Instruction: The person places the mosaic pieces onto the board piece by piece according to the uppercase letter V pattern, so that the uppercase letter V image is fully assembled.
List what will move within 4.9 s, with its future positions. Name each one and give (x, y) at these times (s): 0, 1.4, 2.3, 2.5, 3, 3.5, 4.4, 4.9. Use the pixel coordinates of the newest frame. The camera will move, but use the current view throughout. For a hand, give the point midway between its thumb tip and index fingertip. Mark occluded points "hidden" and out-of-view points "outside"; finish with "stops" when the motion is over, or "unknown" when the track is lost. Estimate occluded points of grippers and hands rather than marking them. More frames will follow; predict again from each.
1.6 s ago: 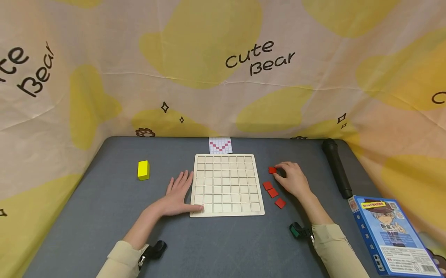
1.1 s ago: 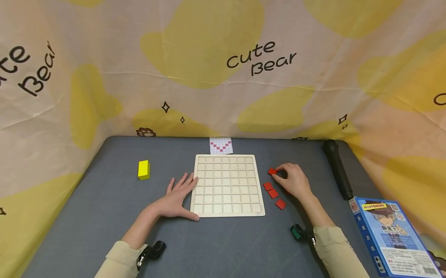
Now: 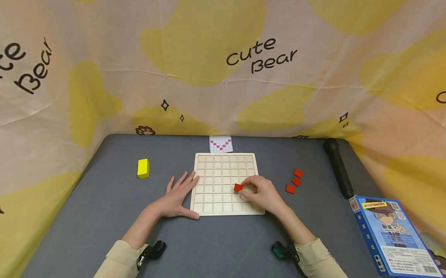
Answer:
red square mosaic tile: (238, 188) (227, 197) stops
red square mosaic tile: (268, 185) (268, 185) (268, 185) (269, 183) (269, 183) (261, 183) (220, 188) (218, 188)
right hand: (238, 190) (230, 197) (263, 185) (265, 183) (270, 185) (261, 185) (220, 189) (217, 189)

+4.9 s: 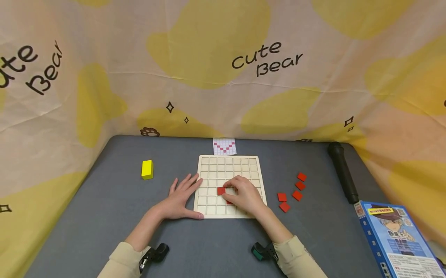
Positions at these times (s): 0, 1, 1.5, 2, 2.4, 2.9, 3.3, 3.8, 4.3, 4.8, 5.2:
red square mosaic tile: (282, 197) (282, 197) (282, 197) (281, 195) (280, 193) (279, 193) (274, 189) (247, 186) (222, 185) (213, 181) (213, 182)
right hand: (220, 192) (240, 187) (276, 192) (276, 195) (277, 194) (280, 195) (273, 192) (246, 188) (221, 187) (211, 183) (211, 182)

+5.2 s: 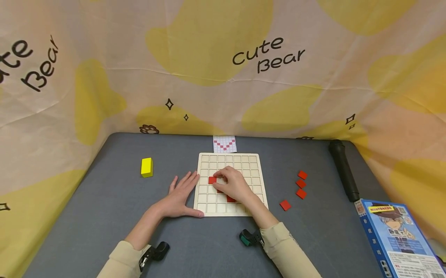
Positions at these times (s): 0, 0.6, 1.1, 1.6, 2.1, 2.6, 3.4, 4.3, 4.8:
red square mosaic tile: (285, 205) (285, 205) (285, 204) (284, 204) (282, 202) (281, 200) (254, 186) (224, 178) (212, 175)
right hand: (211, 180) (234, 181) (268, 193) (281, 203) (282, 204) (280, 202) (253, 188) (223, 179) (211, 175)

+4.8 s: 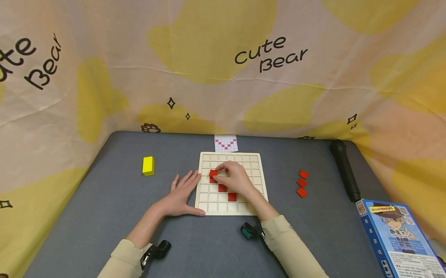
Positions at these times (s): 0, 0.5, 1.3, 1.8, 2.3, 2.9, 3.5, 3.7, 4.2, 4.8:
right hand: (212, 174) (206, 172) (205, 171) (208, 171) (226, 172) (260, 176) (290, 181) (296, 181) (292, 180) (292, 182)

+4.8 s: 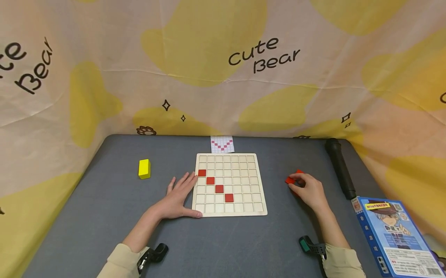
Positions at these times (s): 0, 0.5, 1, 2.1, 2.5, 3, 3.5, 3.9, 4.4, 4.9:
red square mosaic tile: (290, 181) (276, 179) (256, 181) (238, 187) stops
right hand: (288, 181) (274, 180) (253, 183) (236, 189) (235, 189) (237, 188) (259, 185) (281, 189) (294, 193) (295, 193)

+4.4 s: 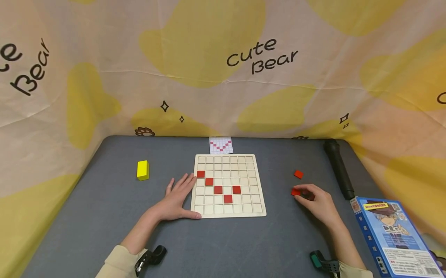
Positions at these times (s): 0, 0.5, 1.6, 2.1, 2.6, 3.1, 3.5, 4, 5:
red square mosaic tile: (296, 192) (296, 192) (267, 185) (251, 181) (245, 180) stops
right hand: (293, 193) (294, 194) (264, 185) (247, 182) (242, 181) (244, 181) (267, 174) (293, 172) (297, 175)

